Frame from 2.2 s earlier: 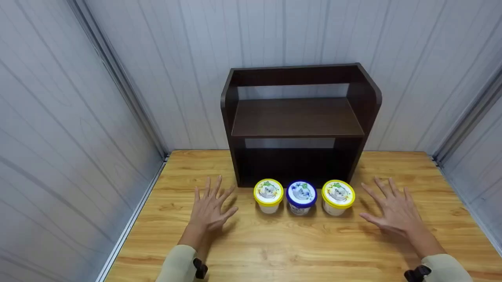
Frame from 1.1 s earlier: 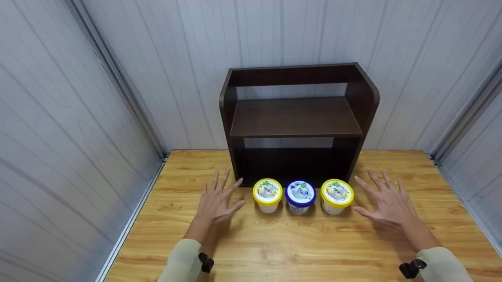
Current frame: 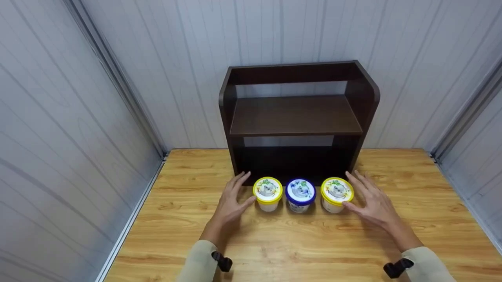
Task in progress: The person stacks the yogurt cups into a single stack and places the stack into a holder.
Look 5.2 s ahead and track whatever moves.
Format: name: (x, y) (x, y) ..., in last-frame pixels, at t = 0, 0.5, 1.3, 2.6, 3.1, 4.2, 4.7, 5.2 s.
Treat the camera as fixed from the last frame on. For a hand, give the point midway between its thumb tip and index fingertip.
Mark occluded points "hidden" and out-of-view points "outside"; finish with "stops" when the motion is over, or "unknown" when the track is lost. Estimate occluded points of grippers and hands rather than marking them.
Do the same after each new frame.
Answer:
yogurt cup with yellow lid: (336, 194) (336, 194) (336, 194) (339, 186) (338, 180) (314, 174) (297, 173) (282, 171)
right hand: (342, 187) (342, 186) (337, 190) (341, 182) (340, 177) (316, 169) (298, 168) (283, 167)

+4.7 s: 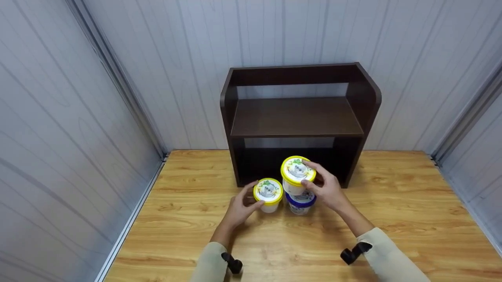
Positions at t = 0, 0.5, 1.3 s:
yogurt cup with yellow lid: (298, 175) (282, 172) (271, 177)
right hand: (299, 170) (284, 168) (273, 171)

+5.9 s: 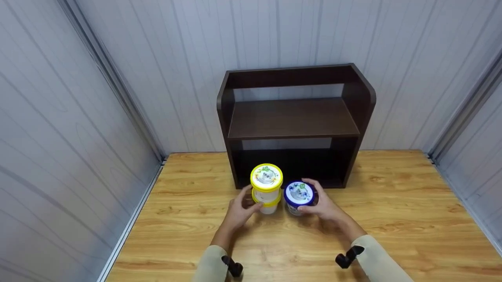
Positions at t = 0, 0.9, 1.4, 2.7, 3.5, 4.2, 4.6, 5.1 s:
yogurt cup with blue lid: hidden (301, 192) (303, 185) (295, 162) (276, 160) (268, 164) stops

